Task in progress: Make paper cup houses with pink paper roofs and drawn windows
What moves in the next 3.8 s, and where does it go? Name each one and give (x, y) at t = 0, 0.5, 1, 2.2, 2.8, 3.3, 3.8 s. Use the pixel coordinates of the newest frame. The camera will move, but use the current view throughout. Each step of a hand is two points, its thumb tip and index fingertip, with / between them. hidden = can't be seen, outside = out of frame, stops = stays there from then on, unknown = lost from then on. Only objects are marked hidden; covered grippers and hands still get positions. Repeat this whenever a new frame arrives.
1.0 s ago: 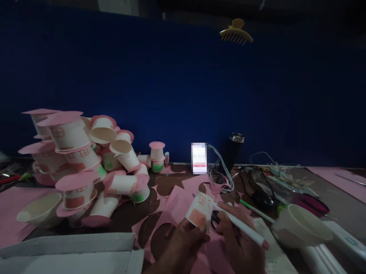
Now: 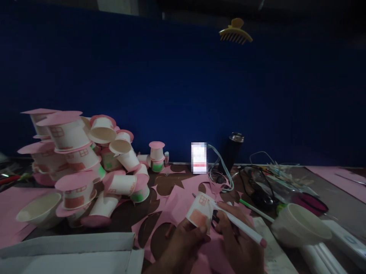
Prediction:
left hand: (208, 228)/(207, 213) (196, 219)/(195, 219) (197, 220)/(195, 223) (199, 221)/(199, 219) stops

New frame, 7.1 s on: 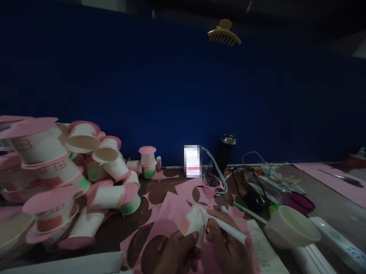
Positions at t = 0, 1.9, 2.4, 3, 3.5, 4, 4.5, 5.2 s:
left hand: (198, 231)/(202, 240) (193, 228)/(195, 233) (193, 229)/(194, 233) (196, 232)/(197, 238) (194, 229)/(195, 232) stops

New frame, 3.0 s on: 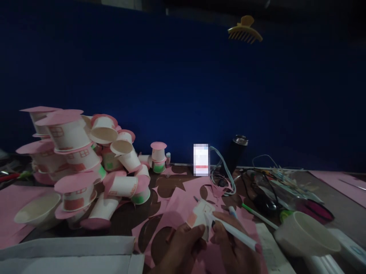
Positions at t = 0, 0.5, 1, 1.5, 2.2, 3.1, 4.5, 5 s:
right hand: (220, 225)/(215, 216) (221, 224)/(215, 216) (219, 224)/(214, 217) (219, 225)/(213, 216) (218, 224)/(213, 218) (223, 222)/(217, 213) (221, 222)/(215, 215) (226, 220)/(221, 212)

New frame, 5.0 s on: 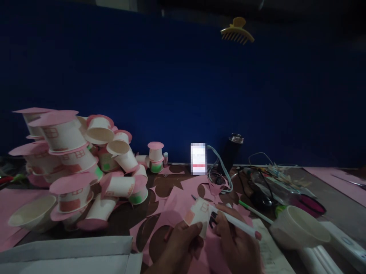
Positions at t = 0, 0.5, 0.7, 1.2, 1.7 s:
right hand: (221, 215)/(217, 208) (219, 216)/(215, 208) (218, 216)/(213, 211) (216, 218)/(211, 213) (214, 219)/(210, 214)

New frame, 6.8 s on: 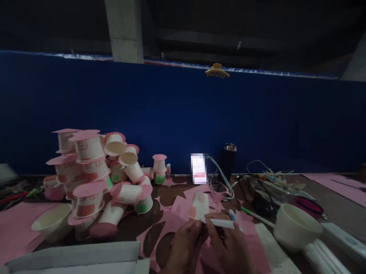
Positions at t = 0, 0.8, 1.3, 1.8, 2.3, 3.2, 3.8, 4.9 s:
white marker with pink end: (221, 223) (222, 220) (223, 218) (223, 218) (230, 222) (221, 223) (231, 222) (233, 223)
left hand: (204, 222)/(207, 225) (200, 222)/(201, 223) (199, 221)/(199, 221) (199, 221)/(199, 221) (197, 219)/(196, 219) (201, 221)/(202, 222) stops
right hand: (209, 220)/(205, 220) (212, 221)/(209, 217) (212, 219)/(209, 220) (212, 219)/(211, 220) (217, 219)/(212, 215) (210, 223)/(206, 220) (217, 221)/(212, 216) (217, 221)/(212, 217)

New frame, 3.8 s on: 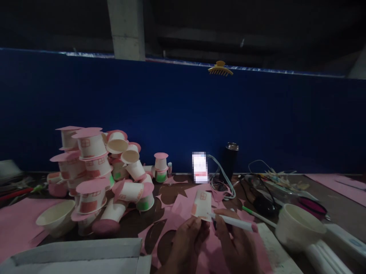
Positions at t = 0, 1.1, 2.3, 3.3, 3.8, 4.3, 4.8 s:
white paper cup with pink drawn windows and door: (202, 205) (202, 205) (203, 207) (208, 205) (212, 203) (207, 202) (209, 205)
white marker with pink end: (233, 221) (234, 223) (223, 222) (225, 215) (231, 216) (226, 218) (227, 216)
left hand: (203, 219)/(204, 220) (205, 220)/(205, 220) (207, 220)/(210, 225) (205, 218)/(210, 221) (212, 224)/(213, 225) (208, 220)/(208, 220) (210, 221)/(210, 225)
right hand: (219, 220)/(214, 215) (218, 220)/(214, 216) (213, 223)/(208, 221) (213, 210)/(217, 202) (216, 210)/(223, 198) (212, 214)/(218, 200) (214, 212)/(220, 199)

